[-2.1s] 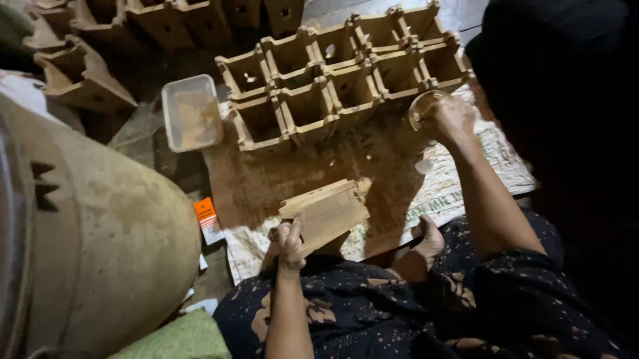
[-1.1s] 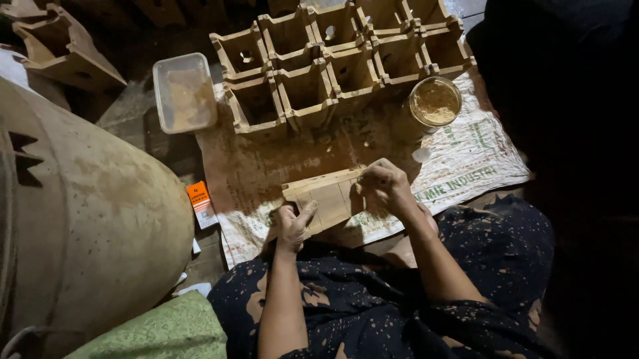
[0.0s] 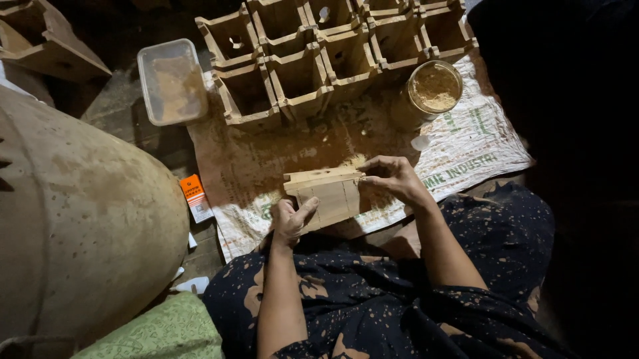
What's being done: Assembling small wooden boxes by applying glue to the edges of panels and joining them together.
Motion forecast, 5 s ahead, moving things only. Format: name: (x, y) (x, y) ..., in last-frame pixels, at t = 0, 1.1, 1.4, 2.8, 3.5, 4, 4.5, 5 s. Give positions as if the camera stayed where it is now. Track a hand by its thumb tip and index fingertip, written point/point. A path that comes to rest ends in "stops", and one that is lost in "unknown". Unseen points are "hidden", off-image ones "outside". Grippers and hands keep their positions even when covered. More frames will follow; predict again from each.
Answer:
left hand: (317, 201)/(306, 218) (315, 201)/(309, 213) (317, 199)/(311, 215) (316, 201)/(286, 211) (313, 204)/(304, 222) (316, 208)/(314, 208) (315, 206)/(313, 204) (313, 209)/(311, 202)
right hand: (359, 181)/(359, 167) (352, 181)/(356, 160) (360, 168)/(357, 155) (432, 95)/(436, 108) (353, 184)/(358, 170) (349, 189)/(357, 175) (351, 176)/(353, 167) (384, 136)/(385, 133)

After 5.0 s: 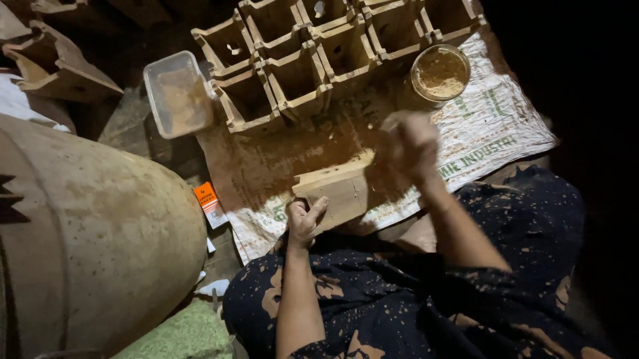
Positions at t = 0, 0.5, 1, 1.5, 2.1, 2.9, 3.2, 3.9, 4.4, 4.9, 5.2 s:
small wooden box: (333, 195) (332, 188) (332, 183) (331, 184) (332, 183) (334, 182) stops
left hand: (324, 206)/(322, 199) (334, 203)/(325, 211) (331, 205)/(321, 200) (341, 196)/(332, 195) (326, 209)/(324, 200) (331, 204)/(325, 202) (340, 204)/(329, 197) (340, 204)/(314, 214) (337, 200)/(335, 190) (327, 208)/(328, 198) (322, 203)/(325, 194)
right hand: (388, 127)/(389, 124) (423, 85)/(446, 88) (377, 150)/(380, 160) (334, 182)/(336, 172) (324, 199)/(326, 183) (316, 208)/(313, 185) (383, 123)/(384, 118) (429, 67)/(438, 79) (312, 191)/(317, 187) (313, 211)/(310, 188) (312, 211)/(308, 192)

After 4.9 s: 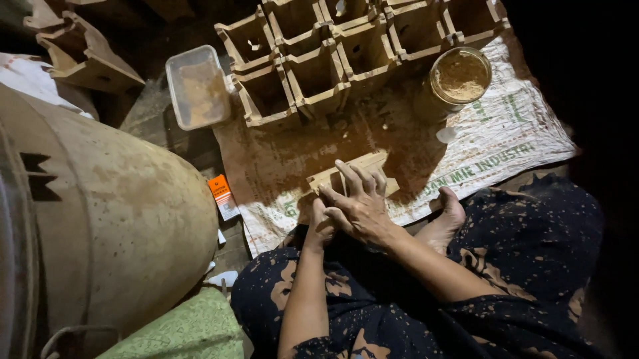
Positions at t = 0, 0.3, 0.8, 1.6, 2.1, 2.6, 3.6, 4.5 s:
left hand: (338, 208)/(339, 198) (333, 203)/(337, 194) (343, 215)/(342, 206) (326, 214)/(326, 215) (347, 207)/(343, 214) (339, 211)/(336, 209) (335, 211)/(329, 211) (351, 207)/(321, 211)
right hand: (325, 210)/(323, 188) (324, 210)/(320, 191) (324, 212)/(320, 189) (328, 207)/(329, 181) (341, 206)/(339, 187) (349, 195)/(349, 172) (338, 196)/(343, 187) (450, 81)/(447, 92)

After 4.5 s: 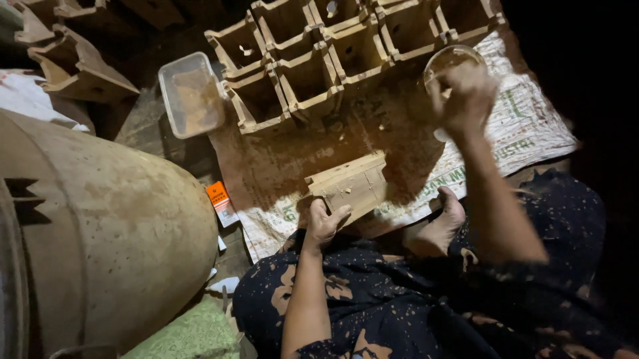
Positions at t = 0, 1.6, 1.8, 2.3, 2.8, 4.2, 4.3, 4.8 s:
left hand: (349, 207)/(320, 212) (335, 208)/(339, 194) (333, 210)/(333, 202) (334, 208)/(330, 213) (340, 215)/(336, 216) (344, 216)/(338, 221) (348, 214)/(332, 221) (345, 210)/(317, 216)
right hand: (443, 75)/(440, 87) (323, 201)/(321, 196) (330, 205)/(327, 190) (356, 191)/(354, 184) (373, 180)/(375, 155) (435, 105)/(442, 101) (453, 87)/(454, 92) (444, 86)/(451, 94)

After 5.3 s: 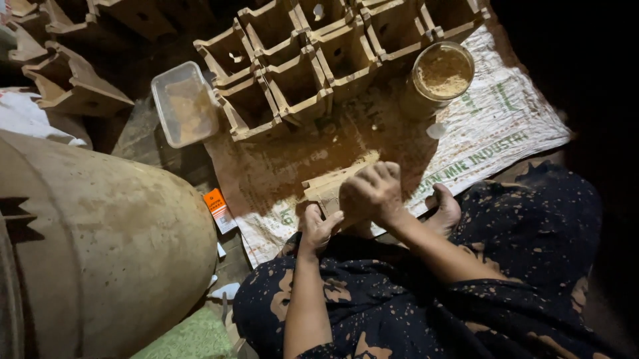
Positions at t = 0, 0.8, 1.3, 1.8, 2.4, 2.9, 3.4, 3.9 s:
left hand: (335, 212)/(331, 217) (345, 213)/(341, 214) (339, 217)/(336, 216) (341, 215)/(337, 218) (345, 211)/(318, 217) (340, 213)/(328, 223) (338, 216)/(334, 219) (337, 209)/(335, 218)
right hand: (346, 182)/(348, 183) (343, 199)/(343, 186) (345, 200)/(346, 189) (348, 197)/(347, 187) (459, 73)/(458, 71) (367, 163)/(370, 172) (328, 205)/(327, 197) (332, 210)/(331, 197)

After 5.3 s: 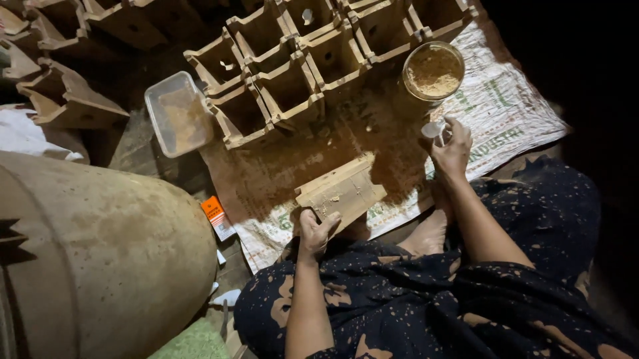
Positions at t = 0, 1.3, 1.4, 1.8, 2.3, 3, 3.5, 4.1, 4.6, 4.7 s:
small white glue bottle: (432, 131) (319, 208) (317, 210) (312, 211) (310, 215) (309, 215) (307, 217) (309, 214) stops
left hand: (330, 217)/(324, 219) (325, 215)/(313, 223) (328, 213)/(316, 222) (332, 215)/(329, 206) (335, 218)/(327, 207) (332, 219)/(329, 210) stops
right hand: (433, 139)/(445, 120) (330, 212)/(329, 204) (327, 213)/(327, 206) (322, 217)/(320, 208) (321, 218)/(320, 211) (321, 217)/(317, 214) (315, 218)/(323, 224) (319, 216)/(320, 217) (323, 216)/(320, 212) (324, 214)/(319, 210)

